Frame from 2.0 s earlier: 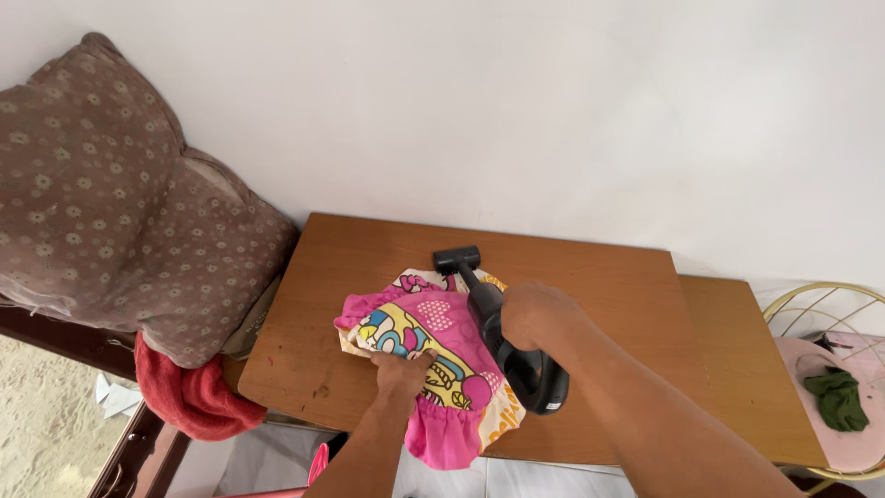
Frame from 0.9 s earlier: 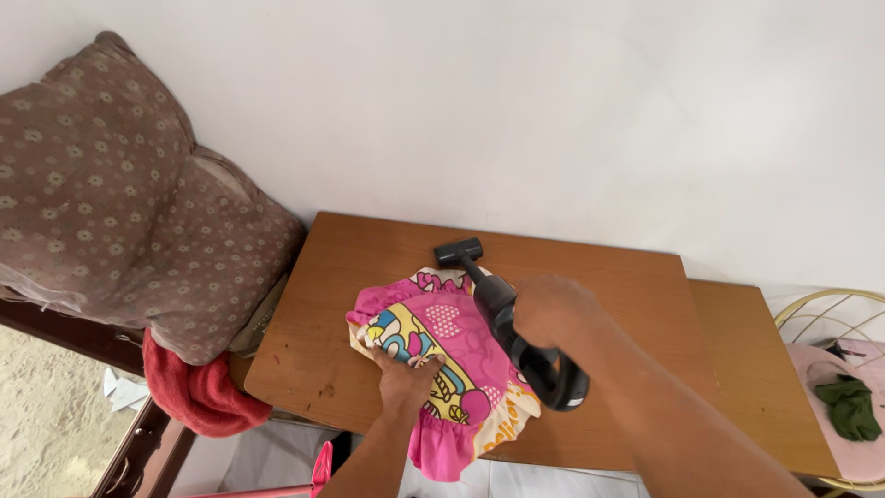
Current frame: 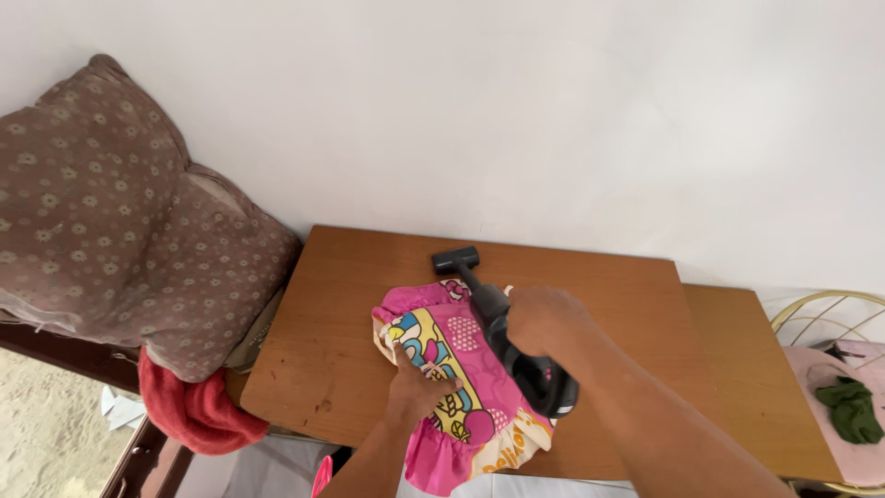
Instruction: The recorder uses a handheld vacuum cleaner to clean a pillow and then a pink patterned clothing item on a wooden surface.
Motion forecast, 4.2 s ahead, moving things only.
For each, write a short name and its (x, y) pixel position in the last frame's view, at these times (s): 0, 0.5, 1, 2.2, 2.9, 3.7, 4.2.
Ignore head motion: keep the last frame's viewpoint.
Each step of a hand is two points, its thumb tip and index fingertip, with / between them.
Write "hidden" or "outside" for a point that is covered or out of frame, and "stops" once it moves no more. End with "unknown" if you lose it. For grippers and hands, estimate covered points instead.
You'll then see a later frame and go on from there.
black handheld vacuum cleaner: (499, 324) (503, 344) (496, 323) (511, 335) (492, 316) (485, 316) (513, 336)
pink patterned ruffled cloth: (459, 371) (456, 368) (459, 368) (460, 369) (443, 369) stops
left hand: (458, 383)/(392, 345) (441, 368)/(399, 336) (447, 388)/(405, 355) (419, 359)/(400, 331) (434, 426)/(444, 357) (415, 408)/(440, 358) (406, 394)/(439, 360)
right hand: (522, 320)/(516, 307) (535, 339)/(531, 340) (518, 319)/(518, 317) (529, 317)/(538, 317) (511, 311)/(515, 311) (509, 317)/(503, 308) (536, 319)/(542, 319)

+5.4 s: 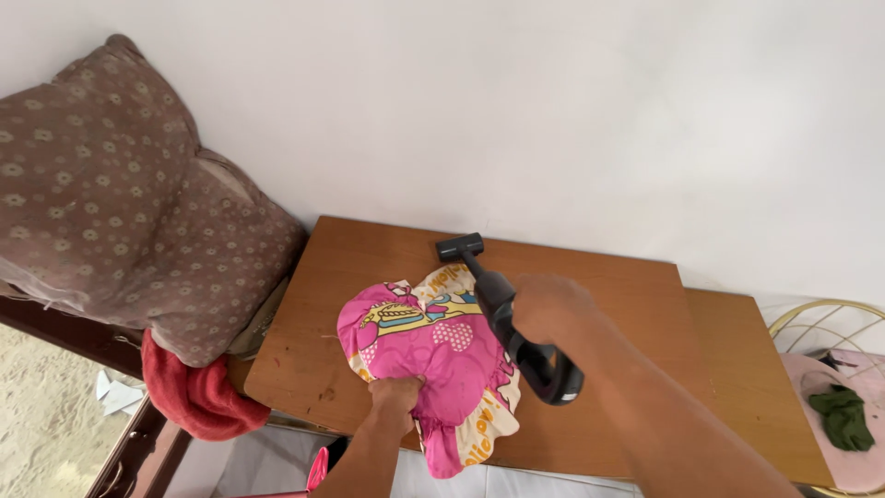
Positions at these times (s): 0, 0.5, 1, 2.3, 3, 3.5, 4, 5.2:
black handheld vacuum cleaner: (503, 313) (490, 340) (486, 318) (484, 349) (464, 319) (468, 343) (480, 309) (560, 327)
pink patterned ruffled cloth: (434, 354) (425, 363) (428, 369) (436, 361) (436, 363) (439, 359) (449, 358) (476, 303)
left hand: (422, 377)/(394, 391) (409, 378)/(375, 391) (419, 389)/(384, 405) (424, 362)/(398, 358) (423, 365)/(407, 358) (426, 361)/(411, 358) (436, 371)/(430, 382) (468, 376)/(482, 329)
right hand: (526, 310)/(524, 302) (523, 334)/(515, 334) (510, 321)/(510, 319) (507, 334)/(513, 336) (482, 322)/(483, 313) (498, 344)/(491, 335) (497, 304)/(503, 294) (581, 324)/(584, 318)

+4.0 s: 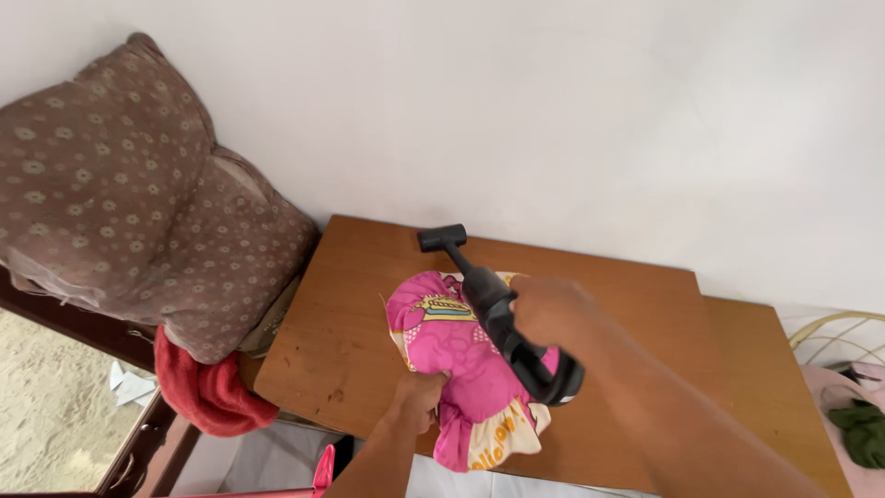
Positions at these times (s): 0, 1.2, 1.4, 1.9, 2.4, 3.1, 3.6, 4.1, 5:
black handheld vacuum cleaner: (498, 311) (578, 333) (570, 325) (580, 330) (648, 367) (596, 333) (634, 350) (712, 411) (693, 384)
pink patterned ruffled cloth: (462, 360) (491, 305) (488, 309) (494, 307) (501, 311) (501, 309) (498, 308) (499, 315) (501, 293)
left hand: (448, 372)/(441, 382) (480, 379)/(496, 332) (481, 380)/(497, 333) (482, 378)/(498, 331) (485, 379)/(499, 343) (477, 380)/(497, 333) (473, 379)/(494, 332) (497, 384)/(487, 334) (502, 357)/(490, 306)
right hand: (515, 307)/(521, 297) (601, 332)/(603, 326) (593, 325)/(596, 315) (597, 332)/(600, 322) (678, 360)/(672, 351) (619, 336)/(621, 330) (667, 342)/(685, 350) (757, 405)/(774, 408) (735, 374)/(770, 406)

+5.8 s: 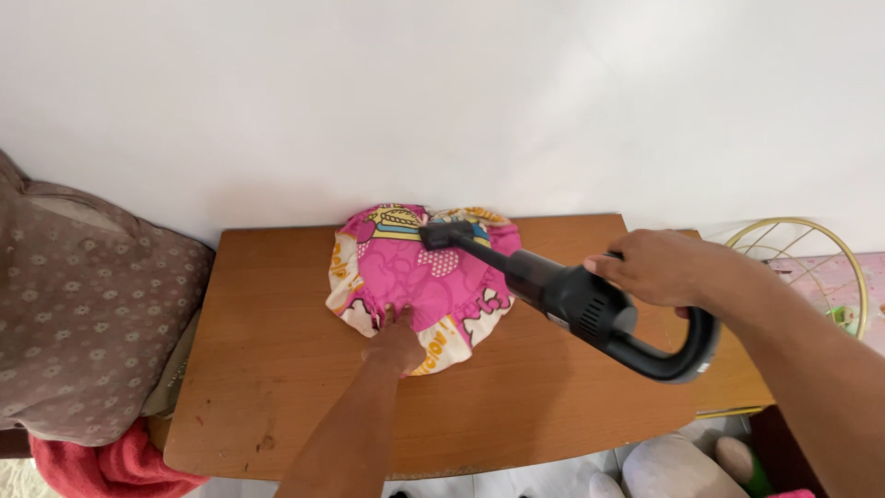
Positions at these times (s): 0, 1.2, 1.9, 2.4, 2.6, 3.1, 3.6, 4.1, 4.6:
black handheld vacuum cleaner: (560, 289) (606, 328) (599, 322) (585, 325) (628, 349) (664, 392) (589, 332) (600, 328) (673, 375)
pink patterned ruffled cloth: (419, 278) (432, 290) stops
left hand: (406, 351)/(403, 301) (417, 327)/(417, 284) (414, 328)/(417, 285) (405, 341)/(421, 319) (416, 333)/(417, 290) (418, 333)/(419, 293) (414, 336)/(426, 319) (412, 336)/(414, 294) (409, 335)/(417, 326)
right hand: (585, 262)/(612, 275) (641, 307)/(669, 330) (630, 304)/(650, 318) (616, 307)/(635, 316) (663, 336)/(682, 344) (705, 376)/(721, 387) (619, 321)/(636, 323) (627, 317)/(648, 314) (710, 375)/(727, 362)

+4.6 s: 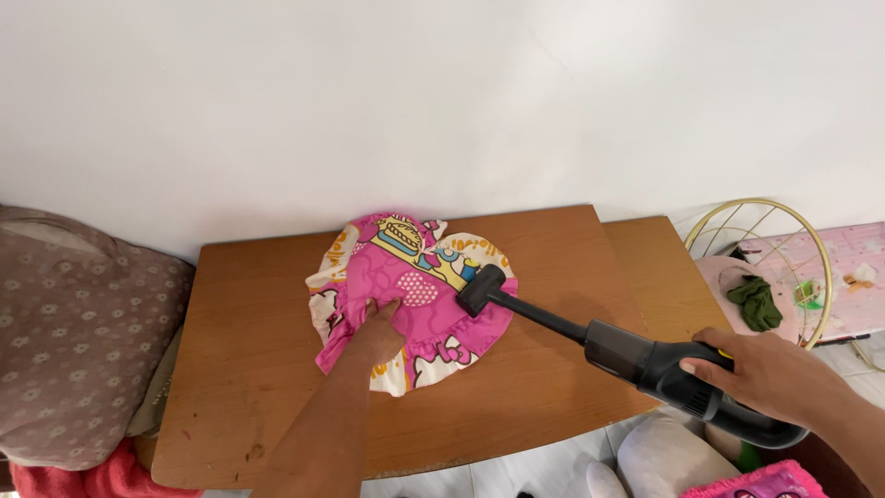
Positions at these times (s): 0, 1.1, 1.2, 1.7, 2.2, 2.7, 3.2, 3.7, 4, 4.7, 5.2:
black handheld vacuum cleaner: (651, 365) (475, 293) (477, 291) (560, 353) (502, 321) (556, 359) (516, 326) (526, 336) (563, 356) (481, 302) (561, 364)
pink patterned ruffled cloth: (411, 297) (403, 302) (404, 301) (402, 325) stops
left hand: (394, 342)/(402, 332) (397, 357)/(401, 307) (394, 355)/(400, 306) (403, 342)/(370, 300) (399, 339)/(386, 306) (421, 353)/(406, 322) (419, 358)/(406, 318) (420, 360)/(408, 321) (419, 361)/(409, 321) (408, 355)/(406, 321) (412, 352)/(406, 320)
right hand: (686, 363)/(703, 349) (495, 280)/(523, 279) (498, 279)/(527, 276) (586, 332)/(616, 348) (532, 304)/(558, 324) (588, 335)/(617, 357) (547, 311)/(575, 338) (557, 318)/(587, 344) (588, 333)/(616, 352) (505, 284)/(535, 304) (588, 346)/(625, 364)

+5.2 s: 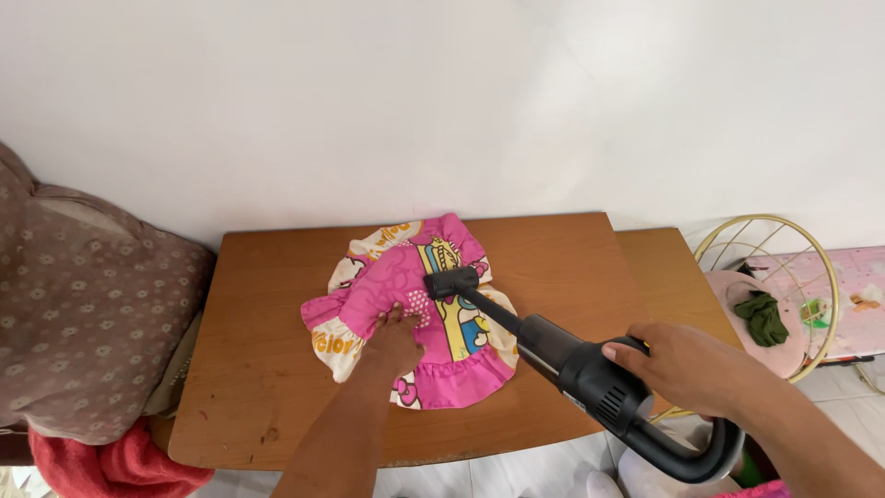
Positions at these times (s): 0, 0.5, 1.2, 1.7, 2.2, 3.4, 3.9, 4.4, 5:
black handheld vacuum cleaner: (577, 364) (513, 308) (470, 281) (537, 334) (522, 318) (553, 339) (531, 327) (479, 289) (497, 300)
left hand: (422, 346)/(417, 314) (411, 352)/(416, 314) stops
right hand: (605, 348)/(641, 367) (533, 286)/(567, 302) (481, 256)/(514, 271) (562, 321)/(599, 335) (537, 295)/(572, 309) (574, 314)/(616, 331) (551, 306)/(587, 320) (495, 269)/(525, 287) (512, 275)/(545, 293)

